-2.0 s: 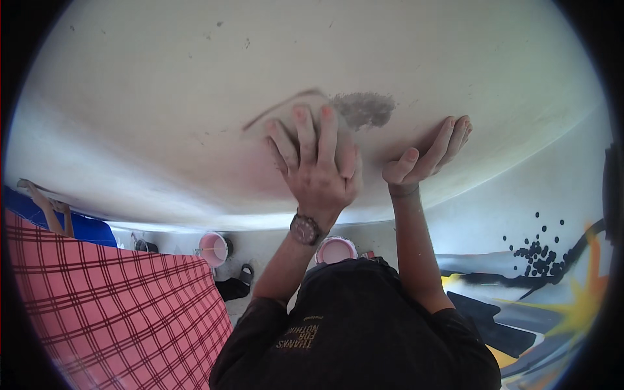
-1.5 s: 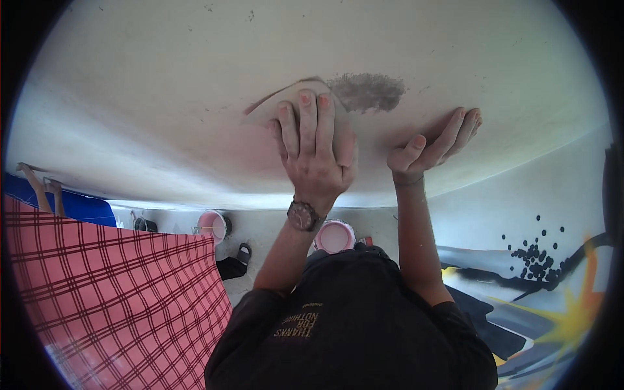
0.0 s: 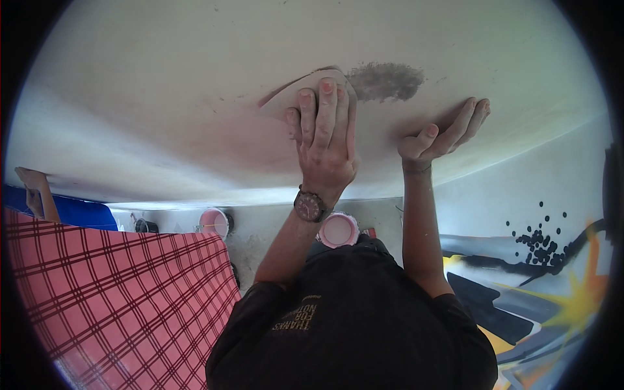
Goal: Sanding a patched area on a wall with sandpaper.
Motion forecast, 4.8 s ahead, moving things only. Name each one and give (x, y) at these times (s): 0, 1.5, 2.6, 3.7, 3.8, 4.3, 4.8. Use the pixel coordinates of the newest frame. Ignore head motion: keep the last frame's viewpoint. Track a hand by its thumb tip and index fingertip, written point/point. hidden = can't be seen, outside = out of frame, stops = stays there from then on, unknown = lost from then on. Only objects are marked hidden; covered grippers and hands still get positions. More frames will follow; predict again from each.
folded sandpaper sheet: (310, 94) (323, 162) (341, 127) (346, 126) (344, 129) (346, 118) (344, 118)
left hand: (346, 124)/(344, 94) (355, 186)/(306, 133) (322, 130)/(314, 117) (297, 164)/(327, 131) (293, 164)/(325, 131) (219, 156)/(225, 124) (199, 143)/(200, 114)

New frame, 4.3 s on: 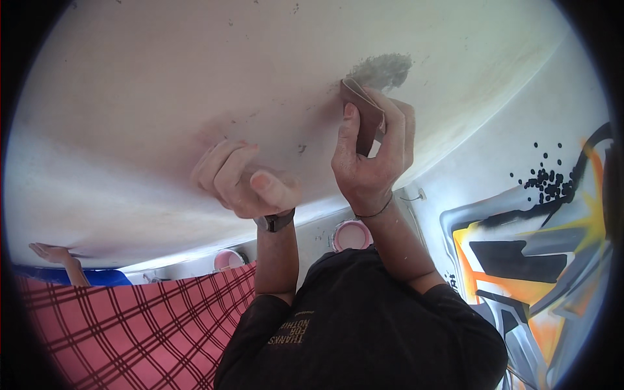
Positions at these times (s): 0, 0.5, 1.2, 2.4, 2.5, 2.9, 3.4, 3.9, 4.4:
folded sandpaper sheet: (365, 112) (361, 114) (367, 114) (369, 108) (362, 116) (353, 105) (353, 103) (350, 102) (335, 105)
left hand: (260, 173)/(252, 142) (235, 163)/(224, 137) (245, 157)/(233, 136) (246, 147)/(226, 135) (242, 149)/(223, 136) (229, 154)/(213, 140) (222, 158)/(207, 140) (213, 158)/(199, 142) (207, 163)/(194, 144)
right hand: (355, 104)/(368, 91) (351, 104)/(359, 97) (359, 101)/(365, 92) (357, 95)/(365, 87) (357, 104)/(362, 92) (358, 93)/(348, 85) (360, 106)/(345, 87) (350, 93)/(342, 86) (346, 93)/(332, 84)

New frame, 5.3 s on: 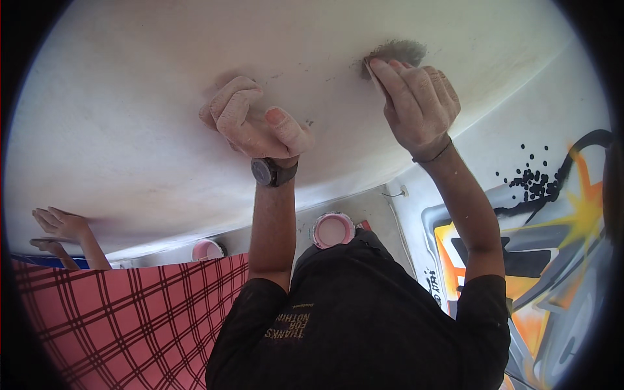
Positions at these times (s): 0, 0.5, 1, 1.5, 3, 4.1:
folded sandpaper sheet: (377, 80) (378, 83) (392, 80) (397, 77) (382, 88) (395, 83)
left hand: (275, 103)/(255, 94) (282, 100)/(258, 90) (295, 102)/(274, 87) (305, 100)/(275, 89) (279, 103)/(259, 90) (293, 100)/(274, 83)
right hand: (381, 80)/(382, 66) (383, 79)/(385, 69) (396, 77)/(397, 65) (403, 75)/(401, 64) (387, 83)/(387, 73) (398, 89)/(395, 77)

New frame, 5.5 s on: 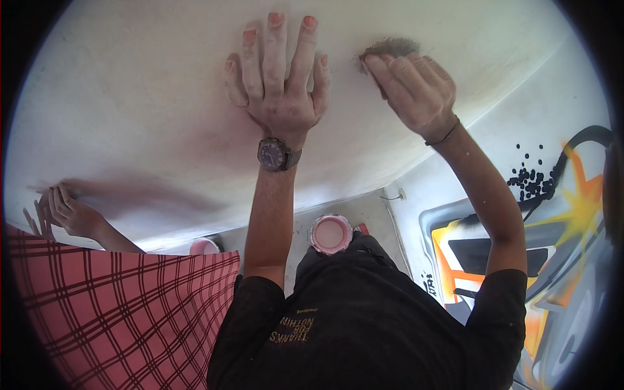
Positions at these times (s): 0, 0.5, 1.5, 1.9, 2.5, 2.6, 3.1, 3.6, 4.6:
folded sandpaper sheet: (374, 76) (382, 67) (372, 95) (363, 91) (351, 94) (351, 77) (337, 72) (344, 78) (346, 72)
right hand: (381, 79)/(376, 65) (386, 74)/(383, 61) (379, 92)/(373, 77) (369, 89)/(361, 76) (356, 76)/(344, 70) (354, 70)/(344, 62) (346, 74)/(333, 59) (353, 77)/(343, 62) (355, 80)/(344, 64)

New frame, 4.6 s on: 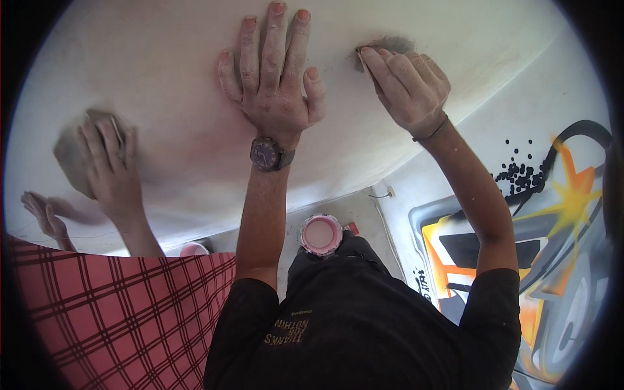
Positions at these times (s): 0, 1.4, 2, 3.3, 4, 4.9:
folded sandpaper sheet: (370, 70) (406, 93) (394, 54) (349, 162) (344, 145) (173, 91)
left hand: (313, 65)/(306, 17) (370, 67)/(366, 27) (239, 90)/(209, 56) (327, 148)/(311, 134) (347, 176)/(349, 132) (209, 109)/(173, 84)
right hand: (376, 78)/(370, 62) (409, 88)/(408, 78) (397, 63)/(398, 47) (375, 168)/(370, 140) (367, 137)/(360, 116) (294, 81)/(286, 40)

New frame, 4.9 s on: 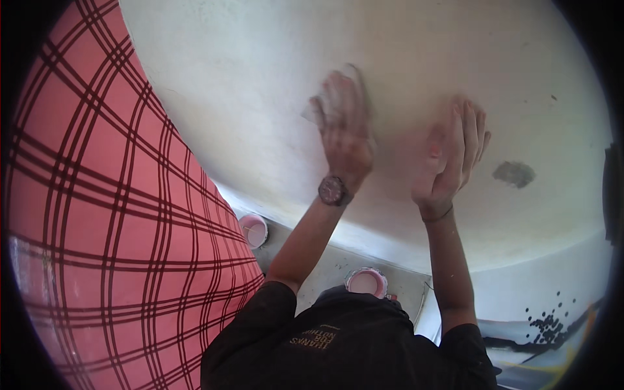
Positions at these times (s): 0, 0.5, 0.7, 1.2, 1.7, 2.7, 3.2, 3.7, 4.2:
folded sandpaper sheet: (341, 96) (286, 114) (221, 90) (209, 91) (226, 102) (193, 88) (329, 84) (424, 136) (464, 164)
left hand: (358, 127)/(346, 91) (299, 116)/(265, 93) (270, 115)/(240, 100) (231, 87)/(213, 81) (231, 93)/(206, 88) (215, 84)/(194, 79) (346, 97)/(305, 64) (444, 165)/(442, 125) (464, 185)/(479, 158)
right hand: (433, 146)/(441, 112) (375, 131)/(381, 97) (377, 123)/(381, 87) (327, 113)/(322, 76) (353, 131)/(357, 93) (483, 153)/(503, 128) (470, 180)/(493, 160) (488, 192)/(510, 174) (481, 178)/(503, 154)

